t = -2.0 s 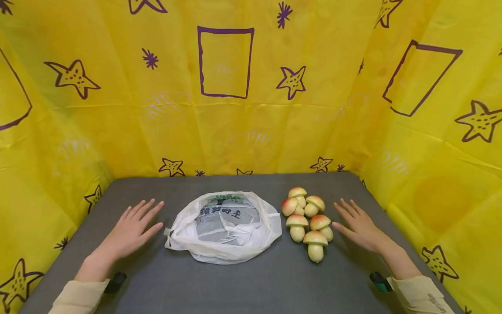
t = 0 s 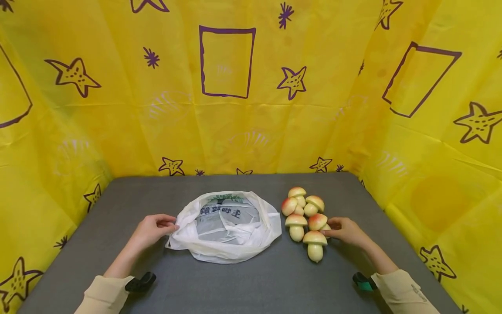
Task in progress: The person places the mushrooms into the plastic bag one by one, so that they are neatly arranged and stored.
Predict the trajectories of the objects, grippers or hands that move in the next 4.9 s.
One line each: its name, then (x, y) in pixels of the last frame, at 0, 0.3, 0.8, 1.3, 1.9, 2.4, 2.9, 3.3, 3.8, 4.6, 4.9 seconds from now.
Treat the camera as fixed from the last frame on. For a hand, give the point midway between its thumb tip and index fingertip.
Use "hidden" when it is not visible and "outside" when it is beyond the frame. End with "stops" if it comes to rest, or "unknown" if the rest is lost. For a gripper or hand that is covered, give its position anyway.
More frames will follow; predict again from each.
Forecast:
red-capped toy mushroom: (320, 224) (320, 224) (322, 223) (326, 220) (327, 205) (314, 198) (298, 196) (290, 194) (277, 192) (260, 189) (252, 189)
right hand: (323, 231) (322, 231) (323, 230) (328, 225) (331, 208) (317, 201) (301, 199) (291, 199) (278, 197) (260, 194) (252, 192)

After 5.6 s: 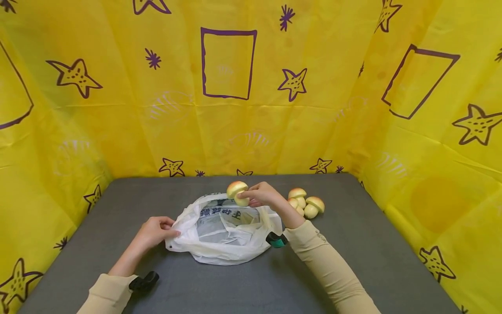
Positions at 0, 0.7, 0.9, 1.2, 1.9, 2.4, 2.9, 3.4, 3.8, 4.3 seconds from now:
red-capped toy mushroom: (238, 193) (231, 197) (228, 199) (222, 203) (217, 207) (215, 209) (212, 211) stops
right hand: (237, 199) (229, 204) (226, 203) (222, 207) (216, 211) (214, 213) (211, 216) (209, 222) stops

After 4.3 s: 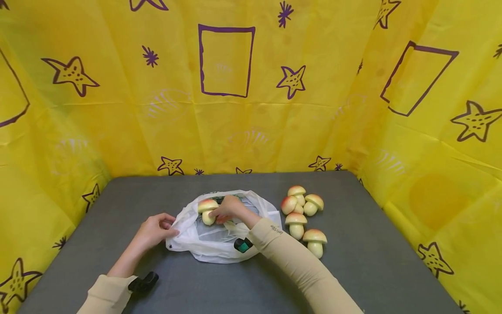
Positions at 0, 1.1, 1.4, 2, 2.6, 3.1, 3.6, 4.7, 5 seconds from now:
right hand: (210, 219) (233, 200) (249, 197) (281, 201) (315, 204) (327, 218) (326, 241) (320, 246) (319, 242)

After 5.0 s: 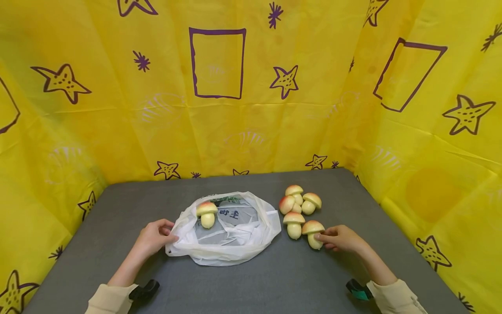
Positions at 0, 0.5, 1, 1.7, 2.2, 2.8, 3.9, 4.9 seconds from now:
red-capped toy mushroom: (314, 234) (313, 232) (310, 230) (313, 225) (314, 214) (305, 201) (271, 190) (244, 191)
right hand: (318, 240) (315, 239) (312, 237) (315, 234) (316, 222) (308, 204) (272, 194) (244, 195)

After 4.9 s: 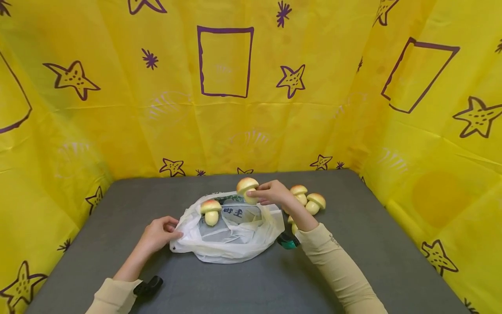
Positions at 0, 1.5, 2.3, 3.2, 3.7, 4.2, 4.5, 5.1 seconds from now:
red-capped toy mushroom: (249, 190) (230, 199) (233, 204) (232, 208) stops
right hand: (249, 194) (228, 204) (231, 208) (231, 214) (231, 216) (232, 217) (235, 213) (246, 202)

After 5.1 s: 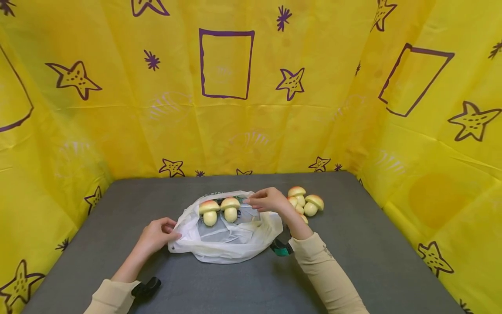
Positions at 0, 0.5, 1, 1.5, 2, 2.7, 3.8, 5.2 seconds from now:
right hand: (245, 202) (267, 196) (286, 195) (302, 197) (308, 202) (309, 213) (305, 232) (295, 233)

